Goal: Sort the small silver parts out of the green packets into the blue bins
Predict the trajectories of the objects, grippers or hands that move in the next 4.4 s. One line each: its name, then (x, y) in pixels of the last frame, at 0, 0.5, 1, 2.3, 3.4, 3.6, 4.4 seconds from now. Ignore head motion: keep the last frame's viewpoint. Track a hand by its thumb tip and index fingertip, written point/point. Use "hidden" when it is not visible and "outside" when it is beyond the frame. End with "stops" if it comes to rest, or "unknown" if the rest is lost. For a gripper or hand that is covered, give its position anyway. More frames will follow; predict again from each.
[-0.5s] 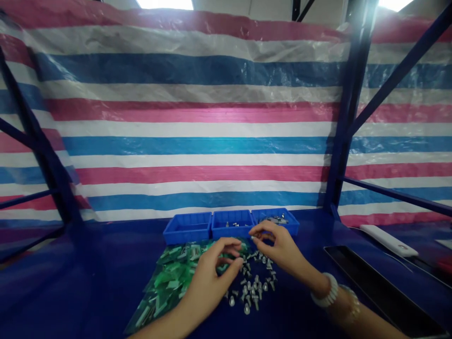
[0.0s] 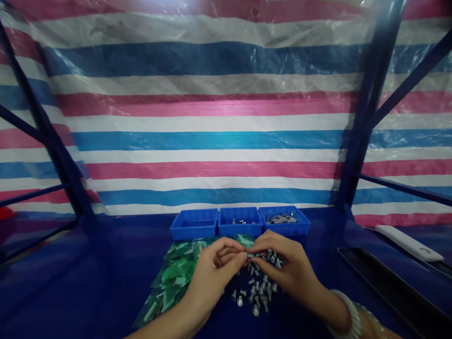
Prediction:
small silver screw: hidden hidden hidden (251, 257) (247, 249) (238, 218) hidden
left hand: (249, 255)/(244, 253) (251, 263)/(251, 251) (244, 250)/(245, 247) (249, 266)/(248, 254) (244, 249)/(247, 245) (240, 220)/(241, 211) (242, 257)/(252, 255)
right hand: (253, 258)/(249, 254) (252, 248)/(256, 265) (254, 242)/(256, 268) (255, 257)/(254, 257) (255, 241)/(254, 262) (270, 222)/(267, 234) (272, 243)/(268, 250)

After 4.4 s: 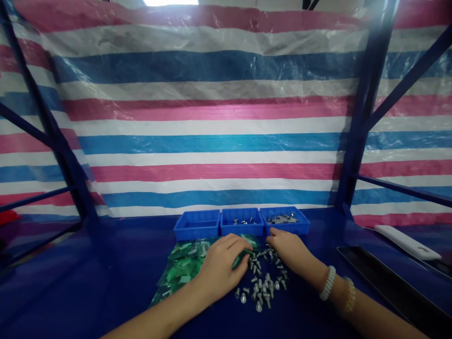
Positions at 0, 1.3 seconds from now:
right hand: (274, 243)/(269, 250) (258, 254)/(253, 256)

